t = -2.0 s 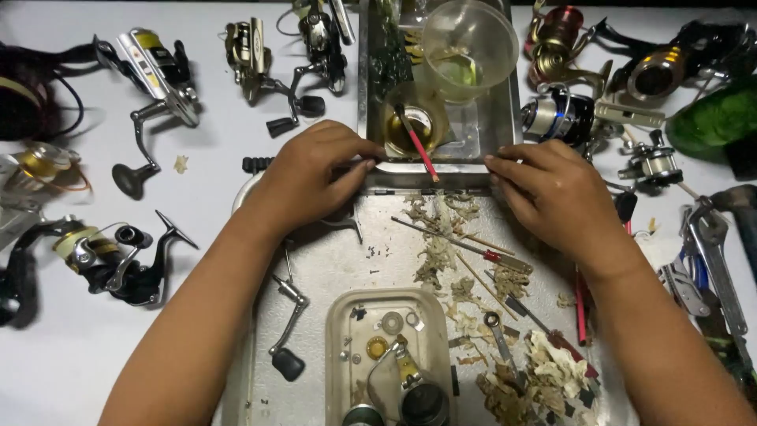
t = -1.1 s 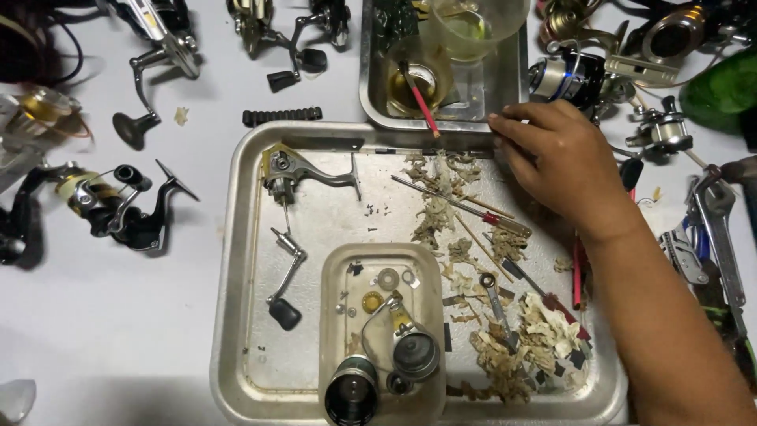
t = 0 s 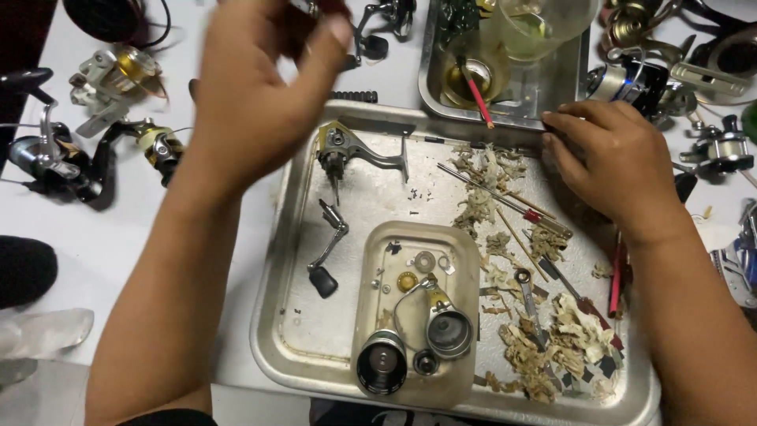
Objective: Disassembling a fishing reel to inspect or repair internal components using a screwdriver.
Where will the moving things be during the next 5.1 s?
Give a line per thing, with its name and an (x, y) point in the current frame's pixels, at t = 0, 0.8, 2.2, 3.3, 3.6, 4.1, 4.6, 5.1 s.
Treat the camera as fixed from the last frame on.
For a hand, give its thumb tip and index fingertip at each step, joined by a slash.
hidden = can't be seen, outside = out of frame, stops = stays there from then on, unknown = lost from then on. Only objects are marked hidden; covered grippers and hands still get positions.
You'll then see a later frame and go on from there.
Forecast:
silver spinning reel body: (341, 146) (341, 146) (449, 131) (454, 143) (455, 162) (456, 180) (460, 195) (454, 193)
yellow reel cover piece: (324, 131) (324, 131) hidden (472, 126) (473, 152) (483, 172) (483, 194) (498, 213)
left hand: (346, 63)/(364, 44) (333, 149)/(320, 108) (428, 110)/(439, 109) (478, 168)/(486, 84) (478, 188)/(495, 102) (472, 197)/(501, 143) (456, 215)/(494, 167) (440, 212)/(471, 172)
right hand: (549, 140)/(547, 117) (537, 131)/(540, 119) (497, 149)/(493, 153) (506, 140)/(501, 101) (494, 164)/(486, 134) (486, 184)/(492, 157) (488, 206)/(498, 177) (487, 223)/(506, 200)

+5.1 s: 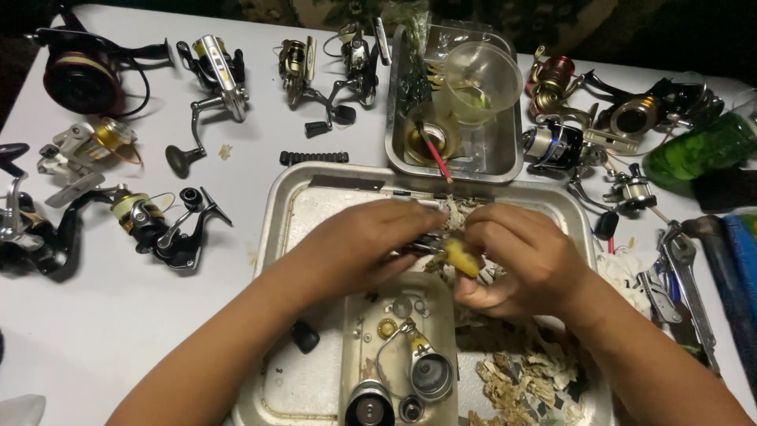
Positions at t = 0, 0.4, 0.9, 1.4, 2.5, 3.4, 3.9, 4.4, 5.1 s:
silver spinning reel body: (423, 244) (412, 236) (386, 191) (371, 172) (352, 160) (335, 151) (337, 146) (364, 173) (374, 179)
yellow reel cover piece: (462, 259) (488, 249) (474, 227) (452, 252) (452, 250) (459, 248) stops
small black reel part: (370, 296) (370, 296) (370, 296) (370, 296) (370, 296) (370, 296) (392, 248) (421, 186) (415, 171)
left hand: (413, 261)/(437, 225) (409, 252)/(441, 214) (404, 210)/(406, 172) (391, 192)/(389, 158) (369, 174)/(352, 145) (348, 160)/(338, 135) (351, 162)/(337, 132) (382, 193)/(374, 165) (385, 202)/(381, 167)
right hand: (454, 269)/(468, 247) (495, 266)/(496, 233) (487, 244)/(471, 218) (464, 262)/(456, 236) (471, 246)/(463, 233) (393, 306)/(388, 304) (378, 304)/(390, 307) (427, 191)/(420, 185) (425, 176)/(415, 159)

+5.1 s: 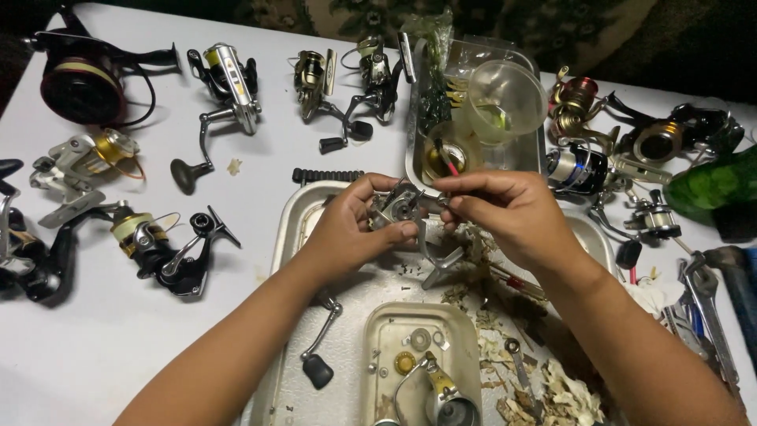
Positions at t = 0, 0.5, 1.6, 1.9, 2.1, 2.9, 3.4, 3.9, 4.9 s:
silver spinning reel body: (400, 206) (408, 219) (408, 220) (406, 220) (408, 220) (429, 194) (428, 206) (426, 207) (428, 216)
left hand: (413, 232)/(406, 192) (416, 246)/(411, 207) (408, 244)/(406, 204) (409, 244)/(407, 204) (410, 244)/(407, 205) (444, 222)/(435, 188) (443, 231)/(435, 200) (439, 230)/(433, 200) (439, 240)/(433, 203)
right hand: (454, 203)/(444, 186) (454, 210)/(450, 190) (433, 211)/(431, 200) (430, 212)/(427, 201) (437, 210)/(433, 198) (498, 170)/(489, 153) (478, 191)/(482, 153) (466, 203)/(468, 172) (450, 214)/(448, 197)

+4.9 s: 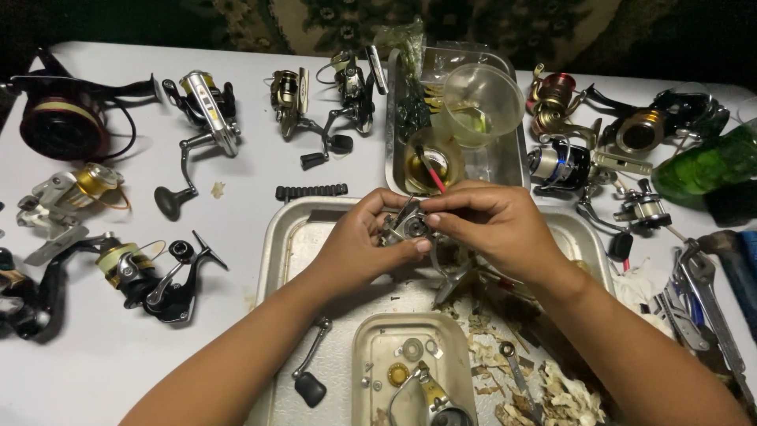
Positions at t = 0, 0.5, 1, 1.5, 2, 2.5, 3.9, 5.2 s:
silver spinning reel body: (408, 225) (409, 223) (409, 224) (410, 224) (408, 228) (408, 223) (373, 189) (415, 234)
left hand: (420, 248)/(412, 212) (418, 250)/(410, 210) (419, 250)/(410, 210) (420, 246)/(411, 207) (422, 250)/(412, 203) (418, 246)/(409, 204) (400, 205)/(374, 178) (393, 240)/(409, 189)
right hand: (426, 223)/(423, 206) (423, 222)/(419, 208) (425, 221)/(420, 209) (425, 220)/(425, 211) (424, 224)/(429, 220) (422, 219)/(424, 215) (441, 206)/(446, 165) (464, 176)/(445, 159)

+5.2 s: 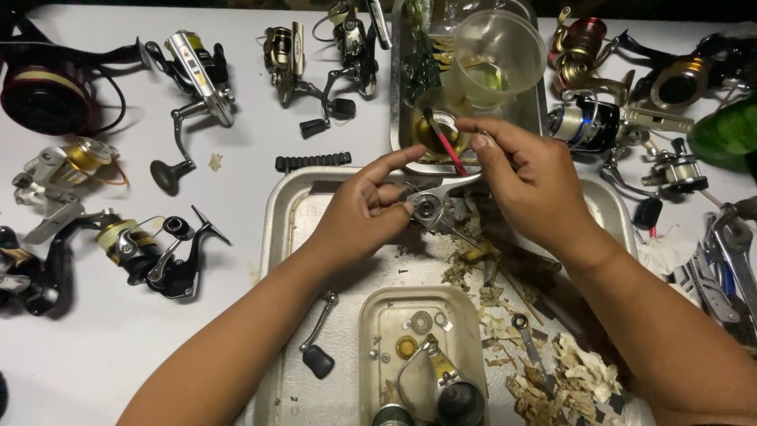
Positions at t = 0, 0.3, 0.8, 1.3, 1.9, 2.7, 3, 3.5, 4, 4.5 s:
silver spinning reel body: (426, 206) (420, 197) (415, 192) (415, 190) (411, 190) (419, 195) (421, 191) (423, 185) (436, 174) (437, 180)
left hand: (403, 213)/(419, 157) (408, 205)/(414, 140) (403, 212)/(413, 140) (407, 206)/(400, 119) (406, 212)/(394, 123) (414, 207)/(390, 150) (417, 210)/(376, 143) (418, 208)/(369, 114) (426, 212)/(428, 155) (430, 222)/(427, 162)
right hand: (481, 141)/(459, 122) (442, 178)/(467, 96) (421, 200)/(468, 99) (426, 197)/(469, 96) (428, 201)/(465, 122) (441, 202)/(495, 166) (447, 197)/(496, 160) (446, 187)/(484, 161) (452, 167)/(488, 146) (450, 181)/(471, 105)

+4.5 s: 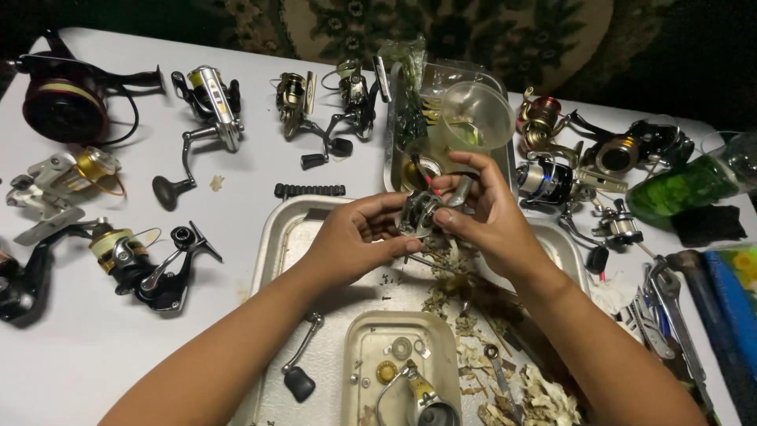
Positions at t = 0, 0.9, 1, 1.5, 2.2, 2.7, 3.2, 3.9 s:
silver spinning reel body: (422, 213) (428, 229) (429, 231) (441, 253) (418, 223) (418, 229) (407, 247) (370, 186)
left hand: (415, 249)/(414, 198) (436, 267)/(430, 202) (433, 268)/(432, 207) (430, 275)/(438, 239) (425, 266)/(424, 189) (399, 235)/(425, 193) (403, 230)/(429, 211) (354, 179)/(371, 152)
right hand: (434, 214)/(454, 154) (444, 242)/(465, 145) (447, 247)/(462, 150) (459, 270)/(448, 187) (428, 234)/(447, 162) (428, 235)/(444, 157) (428, 234)/(431, 166) (466, 286)/(456, 273)

